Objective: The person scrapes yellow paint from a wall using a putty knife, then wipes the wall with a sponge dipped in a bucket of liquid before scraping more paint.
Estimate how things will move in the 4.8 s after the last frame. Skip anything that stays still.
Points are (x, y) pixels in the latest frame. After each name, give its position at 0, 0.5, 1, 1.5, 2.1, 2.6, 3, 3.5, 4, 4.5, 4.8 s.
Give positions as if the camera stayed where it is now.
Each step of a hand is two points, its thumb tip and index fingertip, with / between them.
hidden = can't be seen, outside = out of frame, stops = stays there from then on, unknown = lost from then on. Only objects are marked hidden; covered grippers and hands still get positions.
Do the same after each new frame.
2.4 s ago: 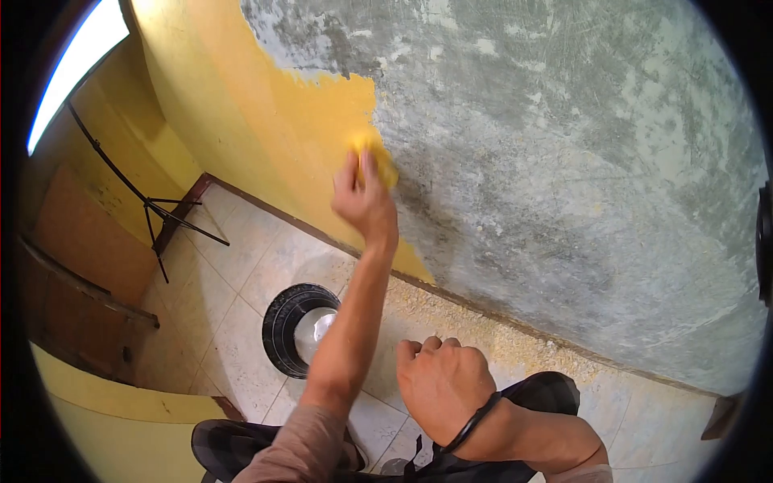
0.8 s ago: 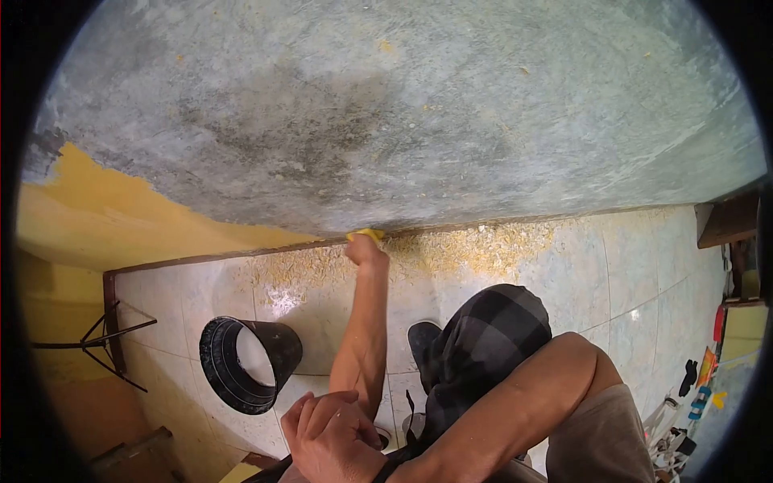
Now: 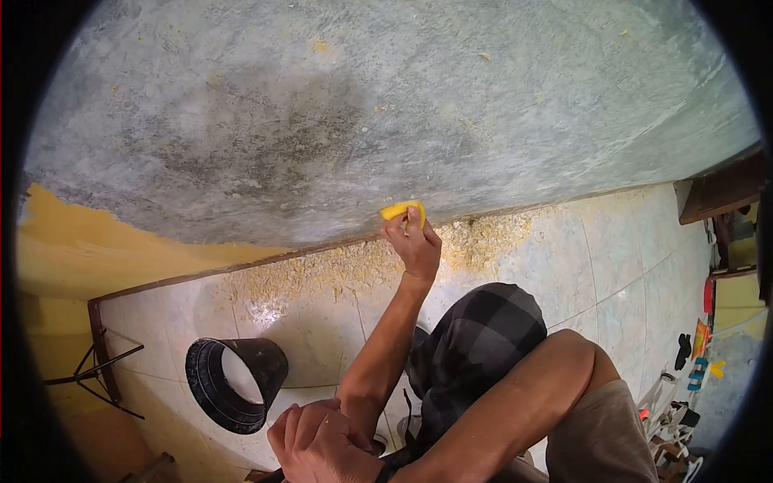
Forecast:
yellow sponge: (403, 213) (437, 218) (445, 227) (453, 234) (441, 254) (281, 333) (215, 378) (219, 378) (222, 378) (245, 381) (234, 375)
left hand: (422, 218)/(410, 205) (442, 225)/(446, 204) (463, 258)/(468, 243) (450, 256)/(449, 243) (426, 249)/(425, 250) (259, 332)/(262, 327) (201, 368)/(200, 368) (254, 363)/(246, 359) (223, 384)/(219, 377) (256, 391)/(242, 388) (242, 378)/(234, 382)
right hand: (275, 375)/(279, 349) (262, 368)/(261, 342) (294, 348)/(297, 326) (291, 340)/(292, 323) (273, 355)/(273, 341) (208, 289)/(209, 274) (203, 306)/(204, 293) (207, 304)/(206, 294) (208, 317)/(212, 310) (208, 313)/(207, 303) (214, 325)/(208, 315)

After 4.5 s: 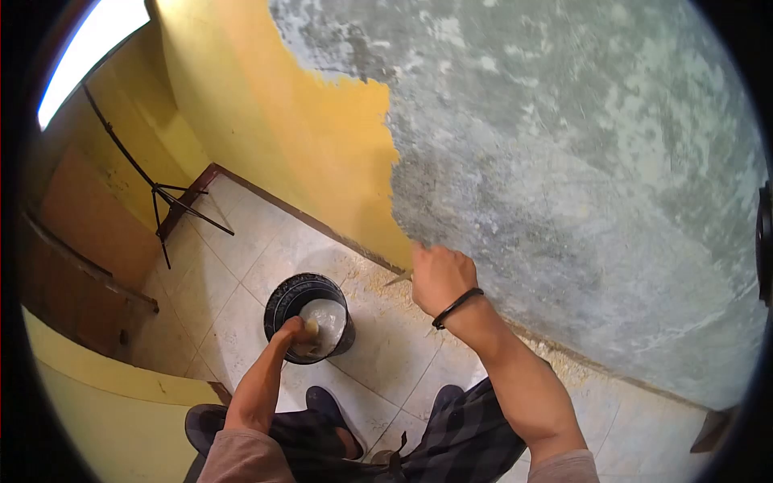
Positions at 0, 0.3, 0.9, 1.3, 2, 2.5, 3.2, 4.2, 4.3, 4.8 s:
yellow sponge: (310, 330) (311, 318) (312, 319) (316, 319) (317, 328) (224, 142) (327, 162) (297, 61) hidden hidden
putty knife with wooden handle: (403, 278) (394, 281) (389, 287) (387, 287) (386, 292) (383, 293) (425, 265) (436, 265) stops
left hand: (313, 342)/(301, 332) (318, 325)/(304, 323) (319, 321)/(314, 328) (323, 317)/(316, 332) (326, 329)/(315, 336) (224, 129)/(218, 130) (334, 161)/(334, 164) (302, 59)/(308, 73) (291, 31)/(299, 47) outside
right hand: (423, 266)/(422, 261) (417, 274)/(415, 267) (410, 280)/(408, 272) (403, 285)/(405, 272) (407, 283)/(406, 276) (403, 286)/(401, 275) (444, 263)/(445, 253) (451, 264)/(457, 254) (452, 266)/(458, 258) (448, 266)/(455, 252)

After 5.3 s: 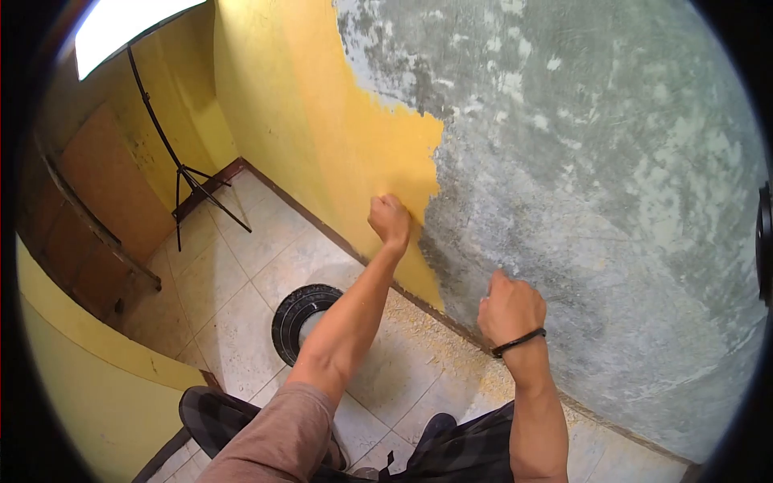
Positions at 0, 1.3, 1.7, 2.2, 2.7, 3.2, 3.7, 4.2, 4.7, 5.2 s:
yellow sponge: hidden (482, 157) (495, 264) (470, 126) (457, 164) (516, 244) (477, 183) (495, 248) (509, 318) (550, 334)
left hand: (386, 190)/(388, 199) (486, 164)/(476, 178) (499, 252)/(488, 256) (506, 155)/(489, 158) (494, 187)/(492, 174) (511, 253)/(525, 249) (488, 201)/(503, 200) (514, 255)/(523, 252) (526, 328)/(533, 330) (567, 338)/(572, 342)
right hand: (493, 298)/(497, 289) (451, 333)/(453, 324) (435, 342)/(437, 338) (423, 354)/(427, 346) (423, 359)/(428, 351) (411, 357)/(414, 354) (412, 368)/(415, 366) (404, 375)/(402, 374) (409, 377)/(411, 375) (403, 378)/(409, 369)

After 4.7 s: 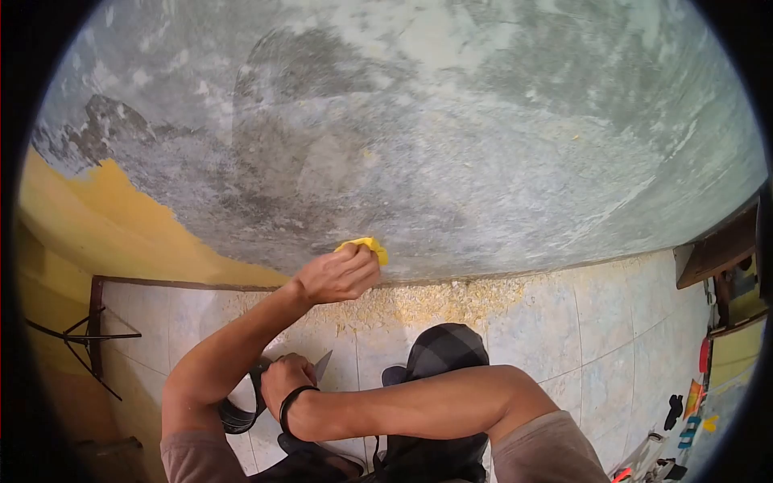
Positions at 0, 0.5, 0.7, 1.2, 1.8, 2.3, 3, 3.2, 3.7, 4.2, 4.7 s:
yellow sponge: (366, 250) (423, 238) (431, 229) (418, 251) (562, 184) (312, 229) (227, 375) (241, 383) (236, 390) stops
putty knife with wooden handle: (318, 369) (319, 370) (321, 390) (320, 382) (299, 385) (314, 394) (281, 348) (272, 332) (211, 284) (206, 255) (191, 253)
left hand: (369, 266)/(377, 263) (423, 249)/(432, 250) (433, 243)/(439, 240) (438, 268)/(444, 263) (576, 178)/(579, 178) (280, 234)/(288, 224) (217, 385)/(209, 381) (224, 389)/(214, 386) (235, 317)/(189, 291) (224, 286)/(174, 255) (203, 273)/(163, 251)
right hand: (295, 393)/(297, 388) (291, 397)/(291, 383) (306, 417)/(301, 403) (299, 417)/(289, 402) (280, 408)/(273, 394) (305, 424)/(292, 413) (284, 337)/(287, 328) (273, 319)/(277, 309) (221, 298)/(217, 276) (214, 276)/(213, 247) (200, 271)/(198, 248)

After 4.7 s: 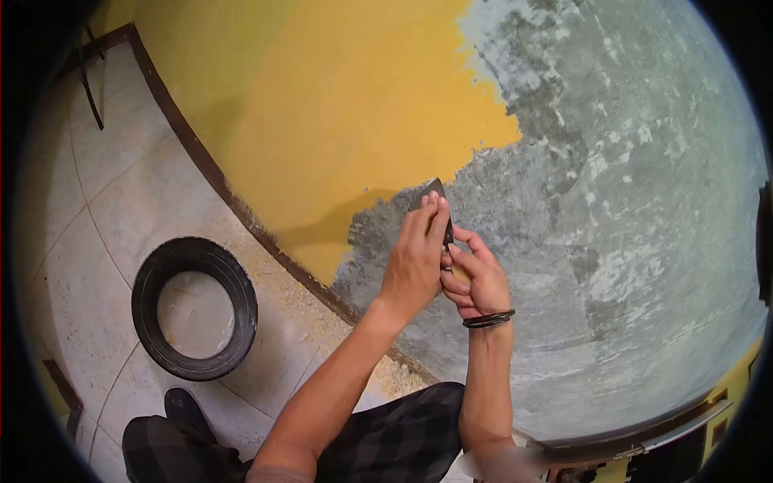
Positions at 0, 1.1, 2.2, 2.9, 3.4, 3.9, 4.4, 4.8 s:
putty knife with wooden handle: (444, 229) (449, 221) (421, 191) (435, 203) (440, 224) (424, 222) (429, 218) (434, 228)
left hand: (444, 253)/(445, 205) (449, 214)/(452, 198) (416, 175)/(419, 162) (437, 193)/(435, 178) (439, 216)/(441, 201) (422, 212)/(427, 193) (428, 216)/(432, 198) (437, 213)/(434, 202)
right hand: (455, 255)/(451, 234) (459, 239)/(455, 224) (426, 201)/(422, 188) (440, 217)/(436, 205) (447, 239)/(443, 227) (428, 236)/(425, 219) (436, 236)/(432, 222) (436, 236)/(432, 223)

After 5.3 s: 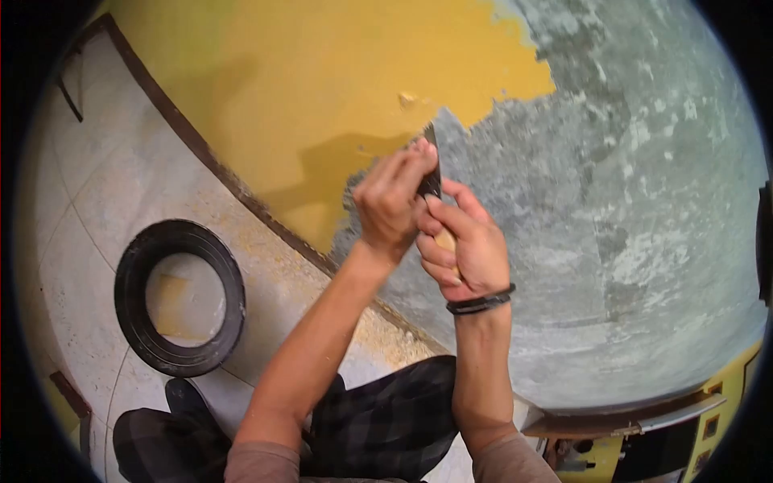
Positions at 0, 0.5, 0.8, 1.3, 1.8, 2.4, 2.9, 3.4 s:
putty knife with wooden handle: (430, 185) (431, 194) (475, 208) (467, 164) (489, 193) (498, 188) (492, 170) (503, 182)
left hand: (429, 173)/(432, 155) (427, 181)/(430, 157) (469, 184)/(475, 168) (465, 146)/(470, 131) (483, 170)/(491, 158) (503, 166)/(502, 157) (488, 142)/(493, 130) (513, 151)/(507, 145)
right hand: (438, 200)/(433, 182) (432, 203)/(428, 185) (476, 221)/(471, 202) (476, 182)/(467, 162) (497, 209)/(489, 189) (514, 209)/(505, 191) (504, 186)/(496, 169) (511, 197)/(503, 176)

